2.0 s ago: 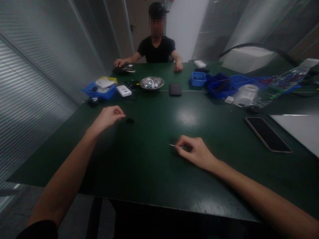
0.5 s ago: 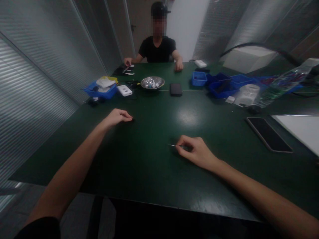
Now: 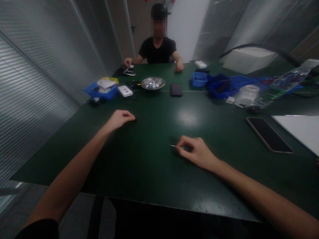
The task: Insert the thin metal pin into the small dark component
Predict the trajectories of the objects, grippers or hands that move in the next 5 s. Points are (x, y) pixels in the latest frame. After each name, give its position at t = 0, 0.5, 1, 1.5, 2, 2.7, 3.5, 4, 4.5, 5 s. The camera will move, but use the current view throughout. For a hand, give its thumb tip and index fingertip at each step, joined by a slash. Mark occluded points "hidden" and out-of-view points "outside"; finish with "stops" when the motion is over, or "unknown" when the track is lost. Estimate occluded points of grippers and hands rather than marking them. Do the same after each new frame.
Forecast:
small black oval housing: (134, 119) (167, 142) (168, 144) (168, 143) (168, 143) (135, 119) stops
tiny green circuit board: hidden hidden (167, 142) (166, 145) (163, 146) (163, 146) (163, 146) (163, 146) (163, 146) (149, 134)
left hand: (135, 119)/(135, 118) (165, 143)/(170, 142) (168, 146)/(170, 143) (168, 147)/(170, 145) (166, 150)/(173, 145) (134, 121)/(137, 116) (125, 118)/(127, 116) (125, 118)/(126, 117) (129, 117)/(130, 116) (137, 124)/(137, 123)

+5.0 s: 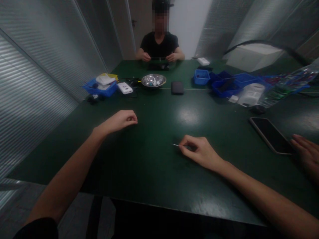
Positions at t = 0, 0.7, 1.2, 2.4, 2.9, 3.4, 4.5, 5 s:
small black oval housing: (134, 117) (134, 117) (134, 117) (134, 117) (136, 116) (137, 116) (168, 141) (166, 141)
tiny green circuit board: (150, 133) (131, 117) (132, 115) (129, 115) (134, 116) hidden (167, 139) (166, 141)
left hand: (136, 123)/(137, 122) (131, 116)/(132, 113) (133, 116)/(133, 113) (133, 117)/(133, 115) (135, 117)/(136, 115) (135, 116)/(134, 115) (166, 144)/(170, 140) (166, 145)/(169, 142)

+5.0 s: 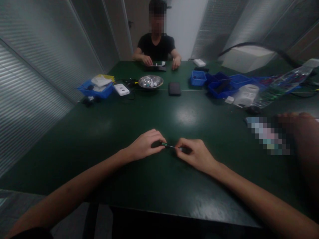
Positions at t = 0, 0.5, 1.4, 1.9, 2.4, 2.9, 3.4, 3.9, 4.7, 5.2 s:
small black oval housing: (163, 145) (166, 146) (126, 119) (126, 119) (127, 119) (128, 118) (128, 118) (165, 146) stops
left hand: (164, 148)/(167, 146) (164, 149)/(167, 146) (122, 121)/(123, 117) (123, 117)/(123, 114) (126, 119)/(127, 116) (127, 119)/(128, 116) (128, 119)/(129, 117) (165, 151)/(170, 145) (164, 152)/(171, 141) (163, 152)/(171, 142)

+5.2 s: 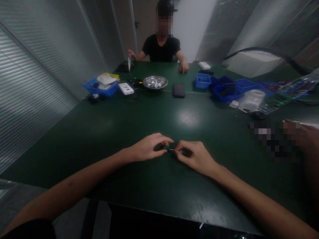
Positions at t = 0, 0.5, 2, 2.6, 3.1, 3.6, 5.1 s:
small black oval housing: (166, 147) (165, 146) (131, 117) (131, 117) (132, 116) (131, 117) (168, 147)
left hand: (166, 152)/(174, 143) (162, 147)/(168, 144) (128, 114)/(126, 112) (128, 116)/(129, 113) (131, 117)/(132, 114) (131, 116)/(132, 114) (167, 153)/(172, 145)

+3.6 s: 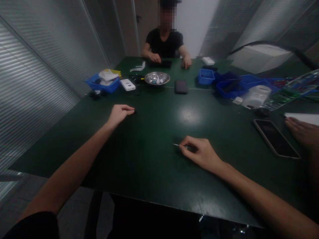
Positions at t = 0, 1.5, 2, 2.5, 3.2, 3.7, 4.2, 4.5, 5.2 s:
small black oval housing: (134, 112) (170, 141) (153, 128) (132, 111) stops
tiny green circuit board: hidden (167, 142) (158, 142) (158, 142) hidden hidden hidden hidden hidden
left hand: (134, 112)/(135, 109) (170, 148)/(175, 139) (151, 130)/(157, 127) (153, 137)/(157, 134) (130, 107)/(131, 104) (133, 109)/(134, 108) (133, 111)/(134, 109) (133, 111)/(134, 108) (131, 110)/(133, 108)

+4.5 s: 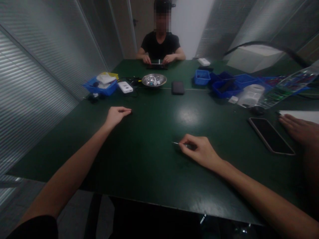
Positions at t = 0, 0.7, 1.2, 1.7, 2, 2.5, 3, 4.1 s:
small black oval housing: (131, 112) (130, 112) (130, 112) (165, 139) (166, 143) (166, 143) (162, 143) (124, 112)
tiny green circuit board: hidden hidden (130, 112) (166, 140) (166, 141) (165, 142) hidden hidden
left hand: (131, 112)/(131, 110) (128, 112)/(131, 110) (129, 112)/(130, 110) (163, 141)/(167, 136) (164, 146)/(167, 141) (164, 146)/(168, 144) (159, 146)/(166, 144) (119, 110)/(119, 109)
right hand: (181, 146)/(182, 148) (181, 146)/(181, 148) (180, 146)/(181, 149) (180, 146)/(181, 149) (179, 147)/(180, 150) (175, 147)/(176, 149) (180, 145)/(180, 147) (181, 145)/(181, 148)

